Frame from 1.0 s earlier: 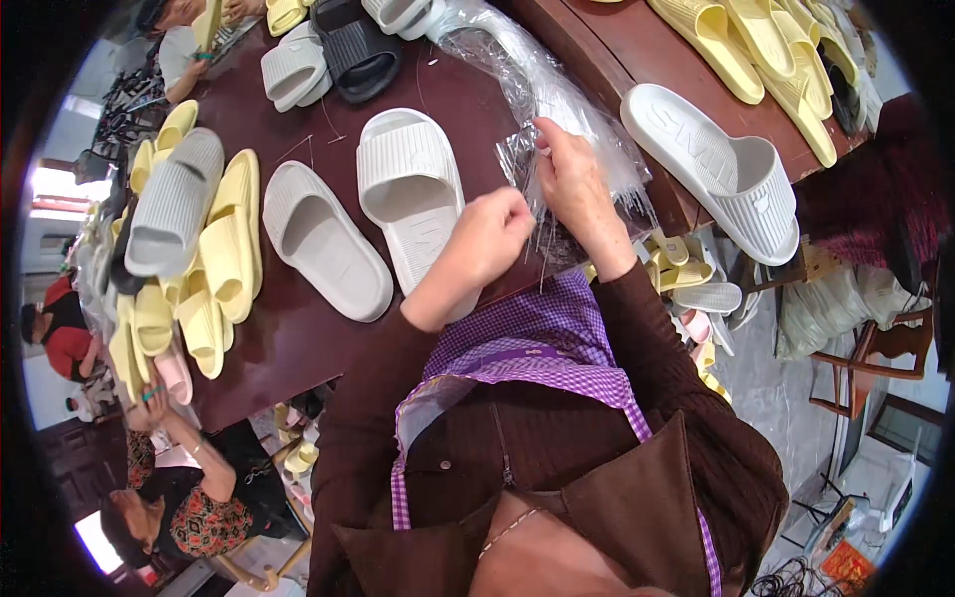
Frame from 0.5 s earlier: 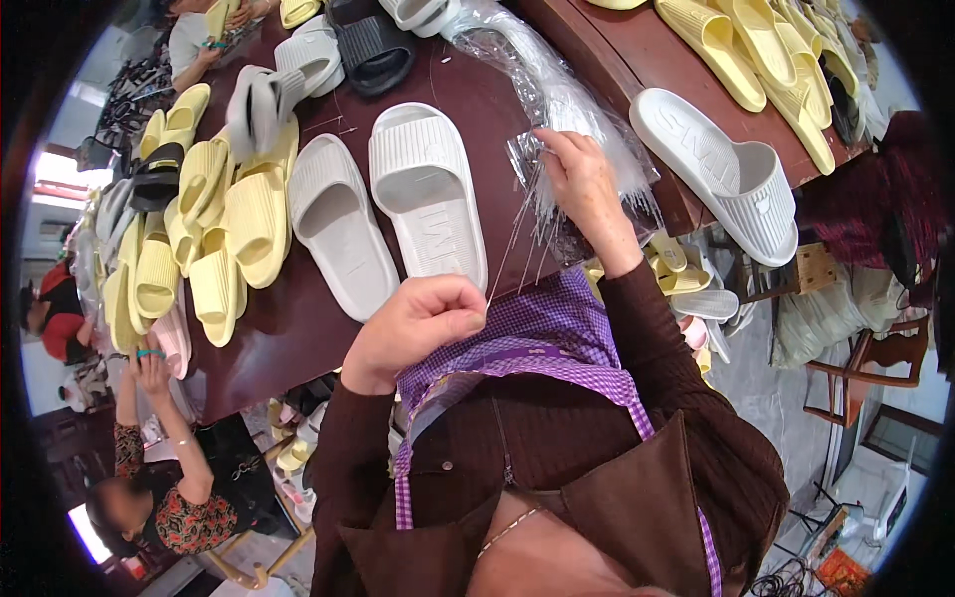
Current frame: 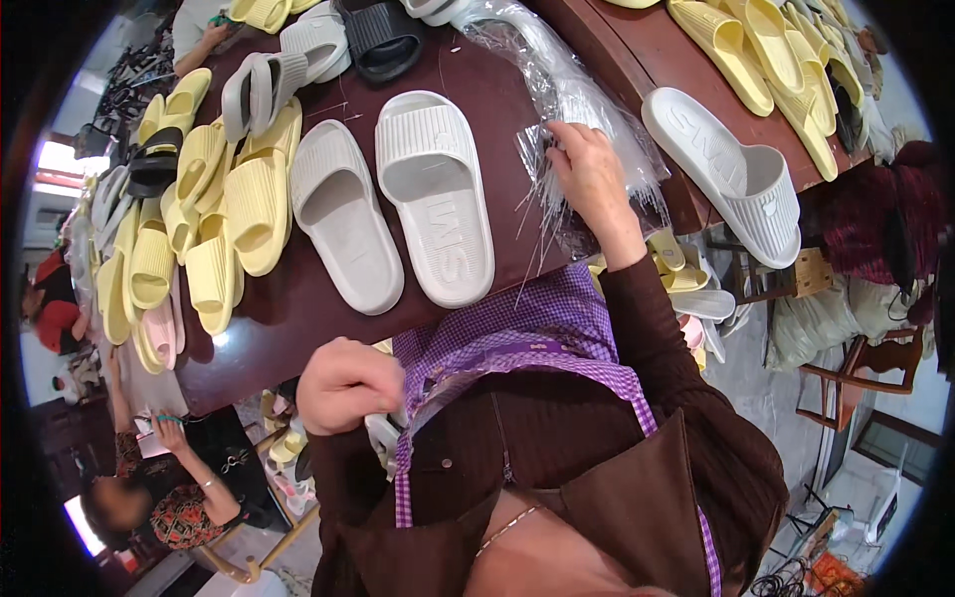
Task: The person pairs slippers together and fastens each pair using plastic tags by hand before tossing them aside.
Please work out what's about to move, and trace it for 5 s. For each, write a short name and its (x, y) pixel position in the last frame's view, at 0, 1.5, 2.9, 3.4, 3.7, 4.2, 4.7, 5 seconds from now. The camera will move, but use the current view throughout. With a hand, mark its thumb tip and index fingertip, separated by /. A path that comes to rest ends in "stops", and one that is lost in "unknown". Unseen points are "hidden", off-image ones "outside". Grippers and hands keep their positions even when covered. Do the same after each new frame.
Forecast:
thin clear plastic tag: hidden (487, 297) (415, 116) (412, 87) (379, 101) (318, 140) (353, 107) (369, 92)
left hand: (395, 399)/(390, 401) (474, 330)/(473, 315) (416, 209)/(414, 211) (391, 190)/(385, 195) (400, 191)/(380, 198) (414, 203)/(385, 200) (396, 190)/(381, 187) (372, 184)/(366, 174)
right hand: (559, 153)/(555, 128) (500, 265)/(512, 281) (429, 100)/(454, 90) (410, 75)/(420, 71) (367, 85)/(365, 83) (327, 133)/(323, 131) (341, 93)/(339, 94) (365, 72)/(364, 71)

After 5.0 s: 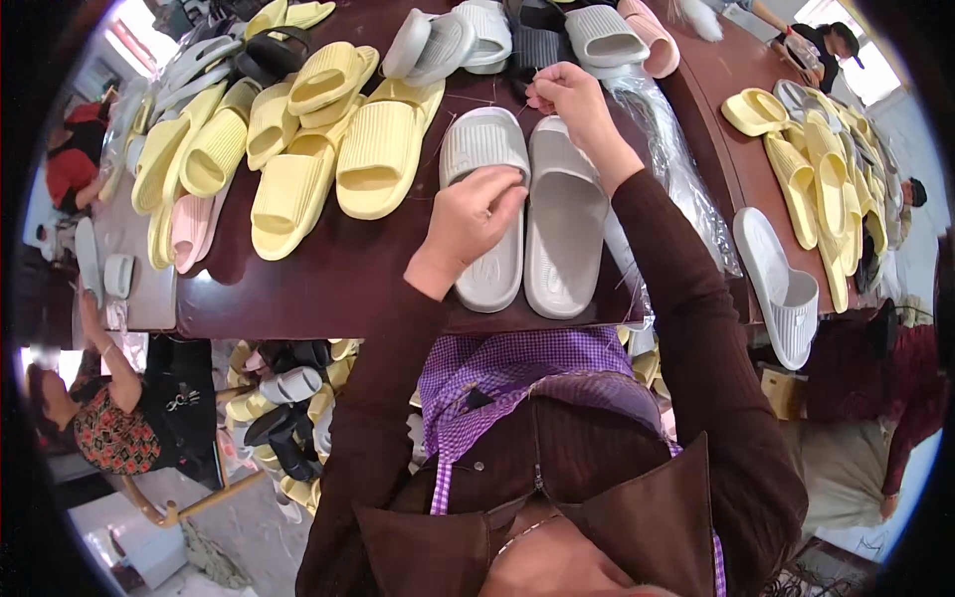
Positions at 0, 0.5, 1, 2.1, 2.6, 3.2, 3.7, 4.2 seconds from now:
light gray slide slipper: (485, 209) (485, 209) (485, 209) (485, 209) (485, 209) (485, 209) (485, 225) (698, 111)
light gray slide slipper: (564, 218) (564, 218) (564, 218) (564, 218) (564, 218) (564, 218) (573, 221) (759, 127)
thin clear plastic tag: (527, 101) (525, 120) (522, 121) (518, 126) (518, 132) hidden hidden hidden
left hand: (521, 184)/(518, 173) (522, 125)/(521, 124) (510, 126)/(513, 124) (512, 127)/(512, 125) (511, 131)/(512, 129) (460, 109)/(461, 100) (429, 109)/(431, 97) (409, 109)/(414, 100)
right hand: (533, 83)/(532, 81) (537, 114)/(533, 110) (535, 131)/(531, 126) (530, 137)/(528, 131) (528, 138)/(528, 133) (552, 163)/(556, 156) (514, 200)/(537, 206) (729, 81)/(741, 86)

